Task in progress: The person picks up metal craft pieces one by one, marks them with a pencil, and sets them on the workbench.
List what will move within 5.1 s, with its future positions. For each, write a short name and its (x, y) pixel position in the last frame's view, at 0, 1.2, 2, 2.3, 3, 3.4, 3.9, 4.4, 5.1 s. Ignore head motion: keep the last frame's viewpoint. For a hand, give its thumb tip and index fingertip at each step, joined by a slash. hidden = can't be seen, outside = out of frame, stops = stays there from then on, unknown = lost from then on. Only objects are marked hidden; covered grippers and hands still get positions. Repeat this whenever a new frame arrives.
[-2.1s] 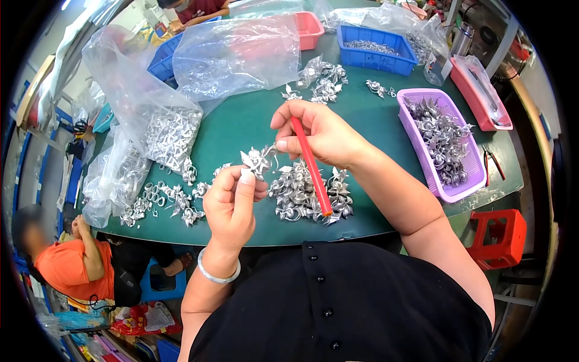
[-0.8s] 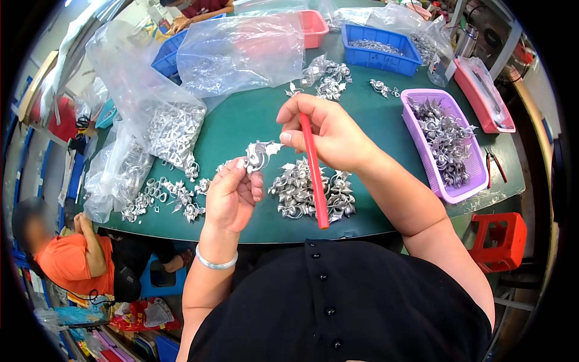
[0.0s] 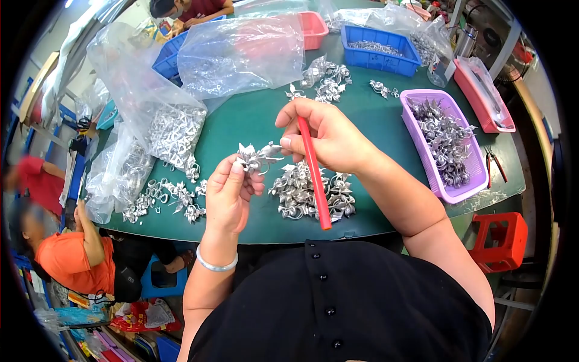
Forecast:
left hand: (237, 162)/(248, 156) (235, 169)/(240, 146) (235, 173)/(233, 143) (236, 173)/(228, 139) (234, 170)/(236, 146) (234, 165)/(245, 150) (235, 165)/(248, 157) (235, 165)/(250, 159) (242, 167)/(258, 170)

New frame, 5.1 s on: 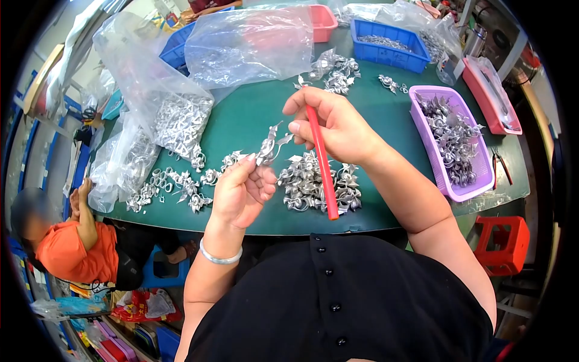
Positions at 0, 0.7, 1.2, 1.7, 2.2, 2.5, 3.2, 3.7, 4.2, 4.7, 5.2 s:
red pencil: (321, 157) (321, 151) (322, 146) (322, 138) (322, 131) (320, 130) (325, 142) (347, 96) (334, 109) (331, 111) (327, 105)
silver metal flower ornament: (271, 148) (271, 145) (271, 146) (271, 147) (279, 147) (286, 146) (284, 156) stops
silver metal flower ornament: (338, 81) (338, 81) (338, 81) (338, 81) (338, 81) (338, 81) (338, 81) (338, 81) (338, 81) (326, 84) (322, 84)
left hand: (248, 156)/(265, 160) (248, 155)/(270, 162) (246, 155)/(271, 167) (246, 154)/(272, 171) (254, 150)/(287, 168) (260, 145)/(295, 164) (266, 187)/(285, 209) (150, 272)/(161, 275) (70, 234)/(77, 231) (76, 244)/(82, 242) (127, 282)/(133, 281)

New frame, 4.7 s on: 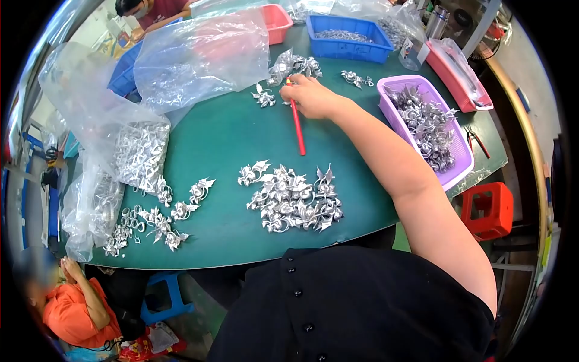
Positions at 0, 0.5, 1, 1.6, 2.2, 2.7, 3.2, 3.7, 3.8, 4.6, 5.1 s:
red pencil: (296, 118) (292, 114) (324, 100) (337, 125) (324, 138) (320, 138) (316, 139) (313, 156) (310, 159) (284, 195) (276, 194)
silver metal flower ornament: (290, 94) (288, 97) (278, 96) (313, 190) (297, 184) (293, 196) (279, 191) (267, 191) (264, 189) (248, 196) (241, 218)
left hand: (67, 301)/(72, 297) (126, 328)/(131, 326) (189, 319)/(196, 321) (243, 184)/(261, 175) (250, 180)/(260, 173) (259, 187)/(266, 181) (252, 189)/(254, 186) (245, 189)/(249, 182) (242, 188)/(248, 179) (242, 183)/(242, 166) (211, 183)/(233, 178)
right hand: (300, 103)/(289, 100) (292, 108)/(286, 95) (283, 102)/(281, 80) (280, 132)/(273, 128) (270, 147)/(266, 143) (265, 153)/(263, 156) (263, 147)/(260, 152) (264, 160)/(253, 153) (263, 163)/(250, 153) (252, 175)/(252, 160) (259, 176)/(251, 174)

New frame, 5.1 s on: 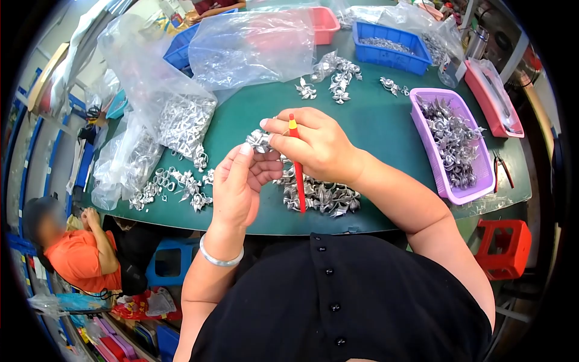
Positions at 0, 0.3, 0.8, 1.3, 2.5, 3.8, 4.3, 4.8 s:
red pencil: (298, 163) (302, 151) (304, 153) (304, 151) (302, 151) (300, 158) (298, 168) (296, 173)
silver metal flower ornament: (260, 141) (253, 138) (258, 146) (263, 150) (261, 152) (261, 155) (262, 156) (265, 157)
left hand: (245, 144)/(265, 144) (234, 149)/(251, 146) (242, 159)/(252, 147) (250, 163)/(257, 149) (247, 162)/(252, 151) (246, 166)/(251, 159) (254, 169)/(250, 162) (261, 170)/(256, 162)
right hand: (286, 146)/(280, 141) (287, 138)/(276, 118) (283, 144)/(275, 116) (285, 138)/(278, 119) (286, 143)/(278, 128) (286, 148)/(278, 134) (277, 155)/(273, 138) (275, 158)/(272, 142)

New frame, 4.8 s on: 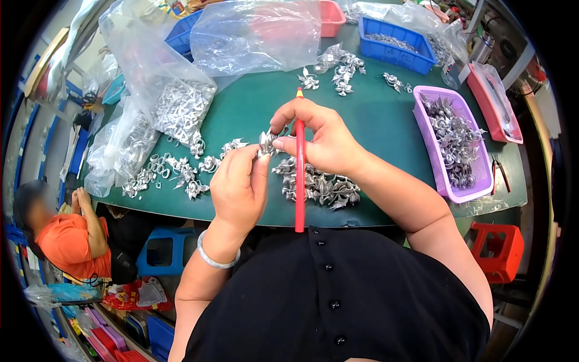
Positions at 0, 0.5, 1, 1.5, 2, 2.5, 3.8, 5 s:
red pencil: (300, 160) (302, 158) (307, 152) (318, 164) (315, 160) (325, 159) (329, 165) (339, 111)
silver metal flower ornament: (269, 143) (271, 145) (275, 147) (267, 154) (264, 155) (266, 152) (271, 153) (270, 158)
left hand: (264, 156)/(259, 148) (268, 157)/(263, 148) (267, 159)/(264, 151) (258, 163)/(257, 159) (257, 165)/(254, 161) (254, 163)/(253, 159) (259, 162)/(263, 158) (257, 162)/(264, 162)
right hand: (278, 144)/(276, 127) (280, 144)/(277, 125) (287, 136)/(283, 123) (322, 164)/(312, 147) (319, 151)/(311, 144) (314, 143)/(312, 144) (320, 150)/(316, 150) (284, 141)/(285, 136)

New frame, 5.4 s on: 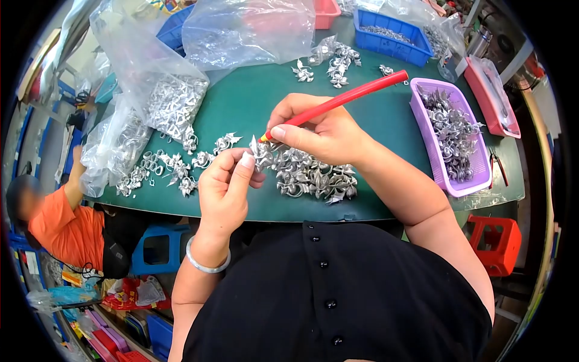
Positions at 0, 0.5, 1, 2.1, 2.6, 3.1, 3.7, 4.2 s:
red pencil: (334, 104) (337, 98) (334, 104) (337, 110) (337, 105) (337, 106) (340, 93) (323, 135)
right hand: (276, 133)/(276, 132) (280, 128)/(280, 126) (277, 134)/(277, 129) (278, 142)/(278, 135) (279, 134)/(278, 133) (279, 138)/(278, 136) (284, 114)/(279, 113) (275, 142)/(265, 122)

